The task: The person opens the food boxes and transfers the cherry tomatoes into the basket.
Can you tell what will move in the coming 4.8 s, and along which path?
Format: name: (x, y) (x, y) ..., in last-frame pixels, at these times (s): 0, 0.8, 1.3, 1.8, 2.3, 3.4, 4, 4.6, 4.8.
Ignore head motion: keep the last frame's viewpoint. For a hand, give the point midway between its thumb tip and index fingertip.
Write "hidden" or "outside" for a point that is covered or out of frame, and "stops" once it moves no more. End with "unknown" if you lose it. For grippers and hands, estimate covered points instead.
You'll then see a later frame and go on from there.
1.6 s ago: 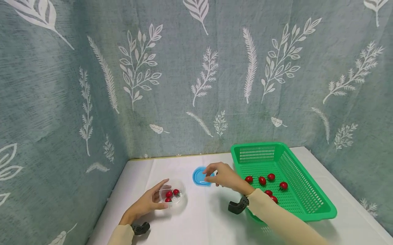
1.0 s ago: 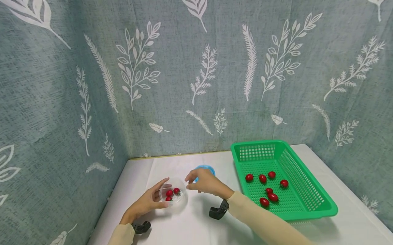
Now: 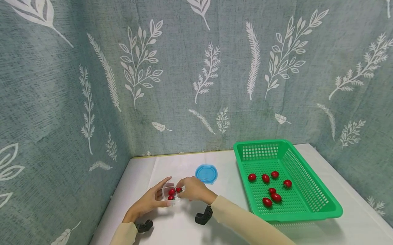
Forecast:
red cherry tomato: (179, 190) (178, 191) hidden hidden hidden (176, 192) (183, 183) (195, 177) (201, 176)
right hand: (173, 191) (174, 195) (171, 195) (171, 198) (171, 197) (172, 194) (178, 186) (190, 180) (195, 178)

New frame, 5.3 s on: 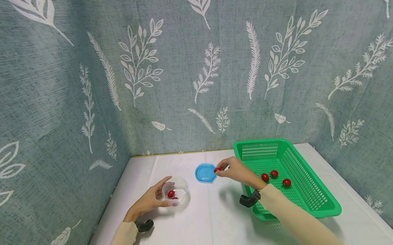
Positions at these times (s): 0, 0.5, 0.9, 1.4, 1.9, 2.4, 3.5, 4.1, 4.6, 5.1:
red cherry tomato: (217, 170) (228, 168) (237, 166) (247, 165) (256, 166) (265, 170) (259, 186) stops
right hand: (211, 172) (223, 170) (231, 168) (240, 166) (248, 168) (258, 171) (264, 172) (248, 166) (231, 165) (214, 169)

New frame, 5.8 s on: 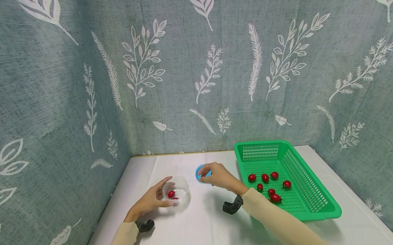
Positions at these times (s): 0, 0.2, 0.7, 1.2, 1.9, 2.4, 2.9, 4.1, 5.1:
right hand: (194, 178) (188, 181) (173, 190) (168, 195) (172, 193) (170, 195) (167, 195) (169, 196) (173, 193)

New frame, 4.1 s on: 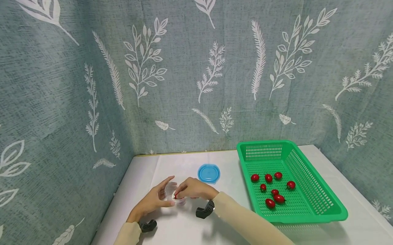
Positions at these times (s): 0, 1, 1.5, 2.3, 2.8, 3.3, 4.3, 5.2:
red cherry tomato: (176, 197) (180, 191) (182, 185) (195, 179) (208, 175) (220, 171) (246, 167) (266, 171)
right hand: (171, 196) (175, 193) (177, 188) (189, 181) (202, 176) (213, 173) (239, 168) (259, 172)

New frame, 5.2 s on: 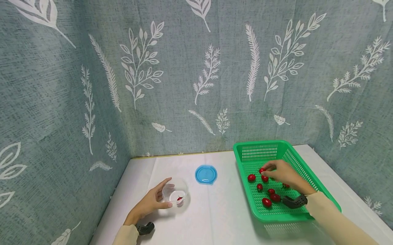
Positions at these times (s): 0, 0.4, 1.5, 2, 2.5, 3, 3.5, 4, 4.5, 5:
red cherry tomato: (262, 170) (270, 174) (273, 186) stops
right hand: (256, 172) (263, 175) (264, 171) (248, 166) (233, 167) (217, 170) (202, 174) (187, 183) (178, 188) (174, 192)

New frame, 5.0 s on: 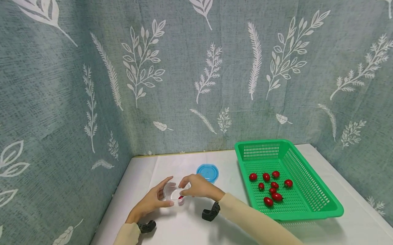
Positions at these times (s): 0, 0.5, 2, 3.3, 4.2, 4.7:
red cherry tomato: (181, 198) (181, 198) (174, 199) (176, 195) (178, 189) (185, 182)
right hand: (176, 191) (174, 194) (169, 197) (171, 197) (173, 191) (180, 184)

